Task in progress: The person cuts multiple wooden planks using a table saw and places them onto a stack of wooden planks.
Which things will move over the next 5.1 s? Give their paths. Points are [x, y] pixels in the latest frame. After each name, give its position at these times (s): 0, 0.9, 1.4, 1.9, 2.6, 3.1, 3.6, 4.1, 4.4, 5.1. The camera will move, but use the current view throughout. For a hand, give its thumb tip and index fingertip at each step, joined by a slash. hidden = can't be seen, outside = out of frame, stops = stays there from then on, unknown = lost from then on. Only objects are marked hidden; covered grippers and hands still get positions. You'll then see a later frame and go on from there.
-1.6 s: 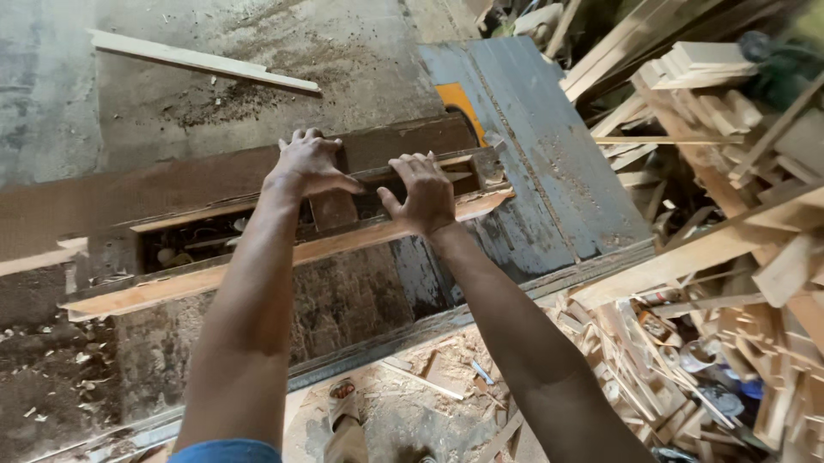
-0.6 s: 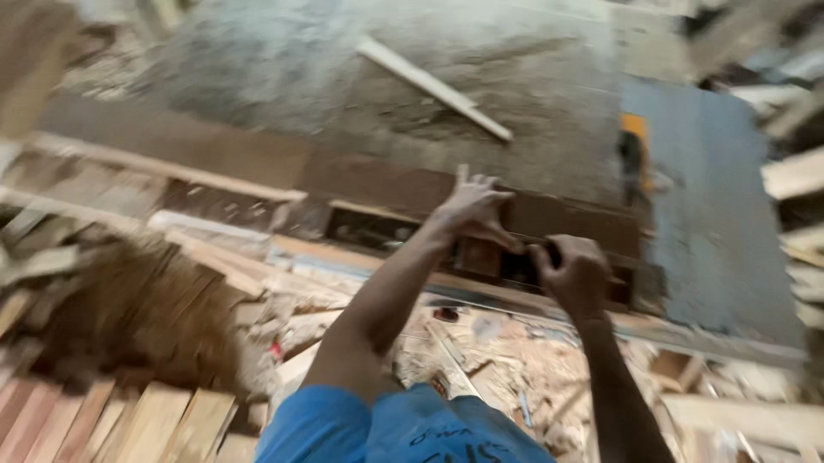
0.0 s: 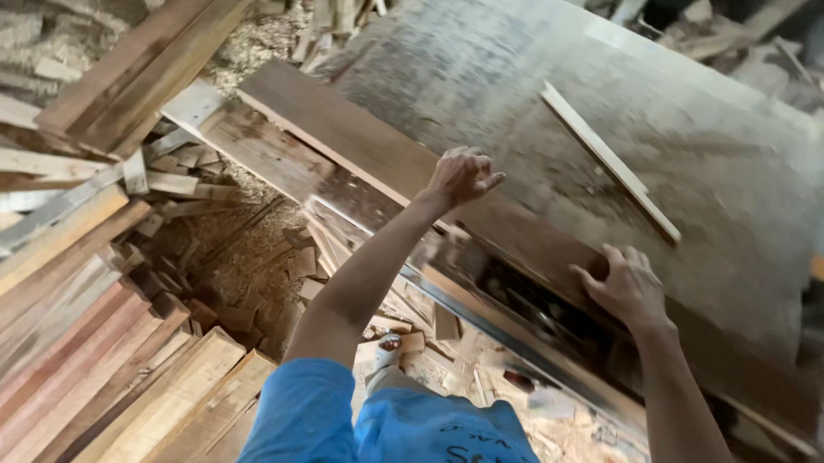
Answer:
dark brown wooden plank: [505, 235] [468, 204] [437, 192] [355, 383] outside outside outside stops
left hand: [513, 182]/[492, 183] [478, 162]/[450, 168] [362, 188]/[331, 177] outside outside outside outside outside outside [105, 448]/[140, 426]
right hand: [574, 275]/[605, 259] [609, 283]/[647, 280] unknown

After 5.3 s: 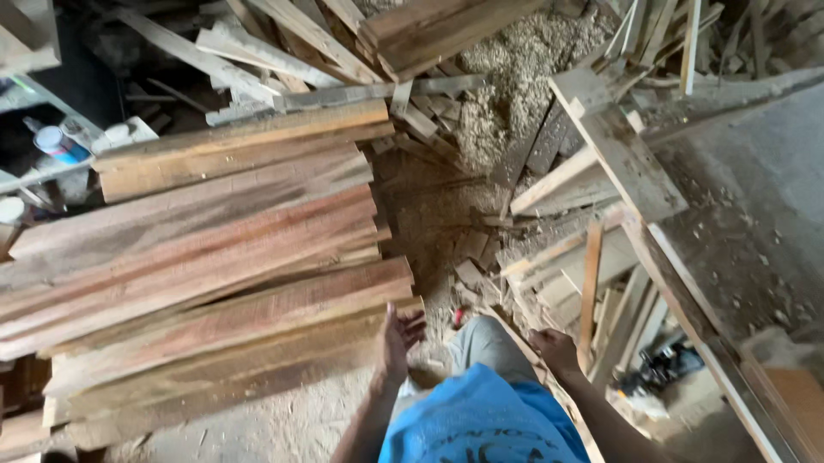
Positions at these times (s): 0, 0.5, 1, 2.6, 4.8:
reddish-orange wooden plank: [422, 18] [422, 18] [422, 18] [446, 7] [744, 149]
left hand: [390, 312]/[418, 322] [395, 185]/[396, 192] [400, 71]/[386, 66] [407, 48]/[441, 65] [597, 226]/[561, 209]
right hand: [531, 338]/[531, 350] [431, 185]/[432, 193] [423, 141]/[429, 141] [444, 32]/[453, 54] [528, 270]/[534, 278]

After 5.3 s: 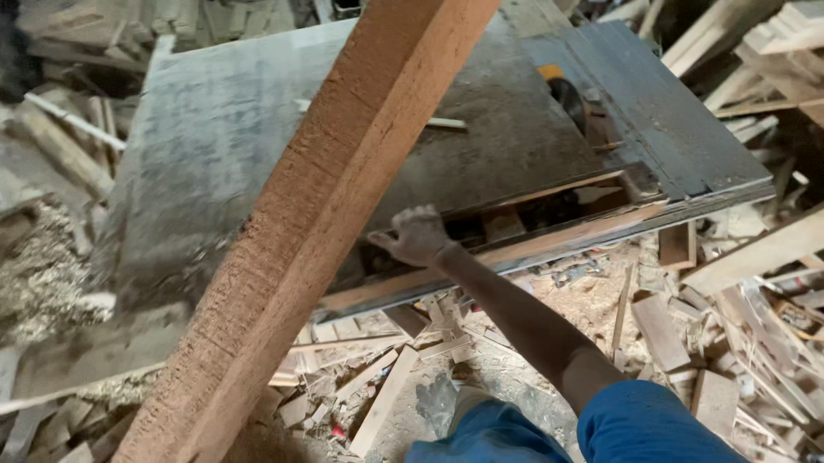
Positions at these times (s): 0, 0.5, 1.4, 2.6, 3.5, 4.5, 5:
reddish-orange wooden plank: [304, 269] [477, 179] [311, 319] [358, 288] [405, 270] [474, 246] [456, 242]
box-shaped wooden saw sled: [489, 238] [510, 269] [497, 299] [497, 299] [497, 299] [549, 275] [541, 272]
right hand: [371, 241]/[408, 246] [428, 301]/[416, 293] [326, 289]/[330, 262] [522, 236]/[523, 216] [438, 266]/[442, 237] [660, 260]/[657, 239] [645, 253]/[641, 231]

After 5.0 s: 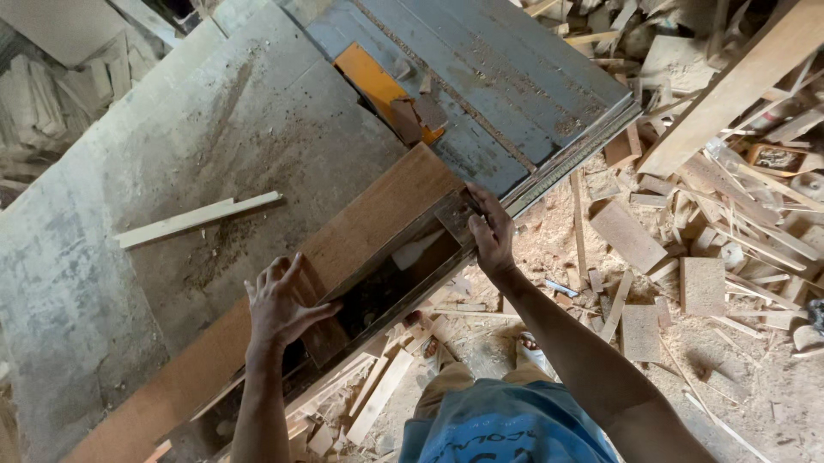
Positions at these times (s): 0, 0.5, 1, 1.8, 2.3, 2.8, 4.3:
reddish-orange wooden plank: [270, 306] [272, 296] [260, 305] [235, 327] [228, 335] [227, 314] [213, 300]
box-shaped wooden saw sled: [337, 324] [336, 320] [331, 323] [314, 328] [294, 348] [276, 342] [260, 323]
left hand: [341, 321]/[304, 260] [341, 319]/[302, 260] [340, 311]/[298, 256] [340, 306]/[297, 260] [343, 300]/[300, 267] [335, 281]/[287, 250] [316, 263]/[276, 235]
right hand: [475, 226]/[468, 197] [476, 225]/[466, 207] [470, 215]/[459, 203] [436, 263]/[459, 215] [353, 295]/[348, 264] [347, 271]/[337, 247] [330, 249]/[319, 227]

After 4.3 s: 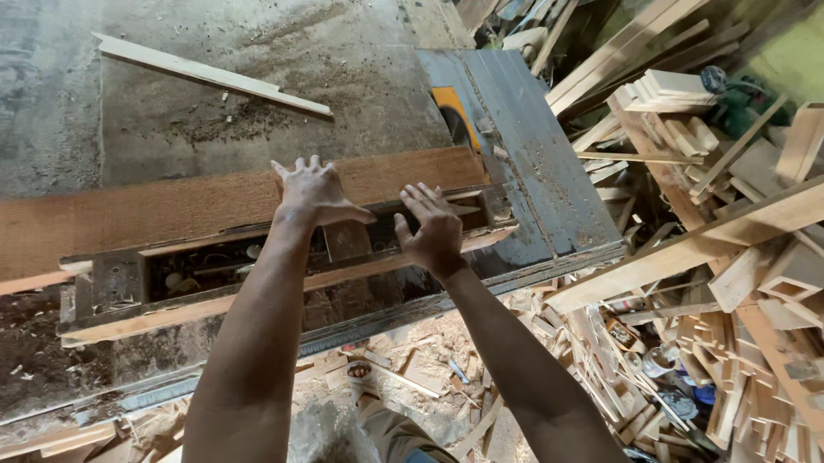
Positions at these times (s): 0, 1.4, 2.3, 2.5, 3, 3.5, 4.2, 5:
reddish-orange wooden plank: [238, 206] [247, 182] [242, 169] [243, 166] [247, 156] [251, 141] [169, 200] [105, 265]
box-shaped wooden saw sled: [309, 255] [303, 240] [304, 232] [302, 230] [298, 223] [289, 213] [311, 250] [358, 248]
left hand: [376, 229]/[333, 183] [377, 208]/[331, 168] [371, 198]/[328, 159] [372, 196]/[327, 156] [372, 186]/[326, 150] [362, 172]/[322, 139] [378, 225]/[338, 176] [171, 234]/[135, 223]
right hand: [398, 224]/[401, 200] [396, 204]/[398, 182] [393, 193]/[395, 169] [392, 190]/[394, 168] [390, 183]/[392, 160] [383, 169]/[387, 147] [394, 215]/[400, 197] [311, 214]/[322, 206]

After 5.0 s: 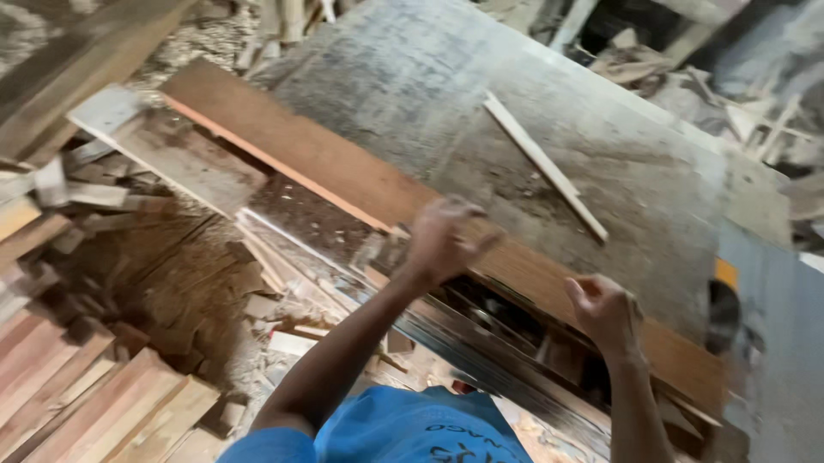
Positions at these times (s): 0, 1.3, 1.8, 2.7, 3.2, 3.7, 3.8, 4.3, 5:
reddish-orange wooden plank: [438, 225] [391, 190] [386, 190] [433, 241] [575, 295] [519, 285] [501, 281] [482, 281] [462, 291]
box-shaped wooden saw sled: [541, 345] [541, 345] [541, 345] [541, 345] [541, 333] [535, 411] [549, 412] stops
left hand: [507, 244]/[491, 222] [355, 205]/[367, 212] [322, 184]/[374, 177] [400, 295]/[364, 267] [501, 339]/[429, 295] [498, 294]/[485, 262] [497, 281]/[485, 259] [525, 279]/[510, 248] [514, 309]/[494, 277]
right hand: [567, 290]/[576, 290] [522, 258]/[556, 268] unknown

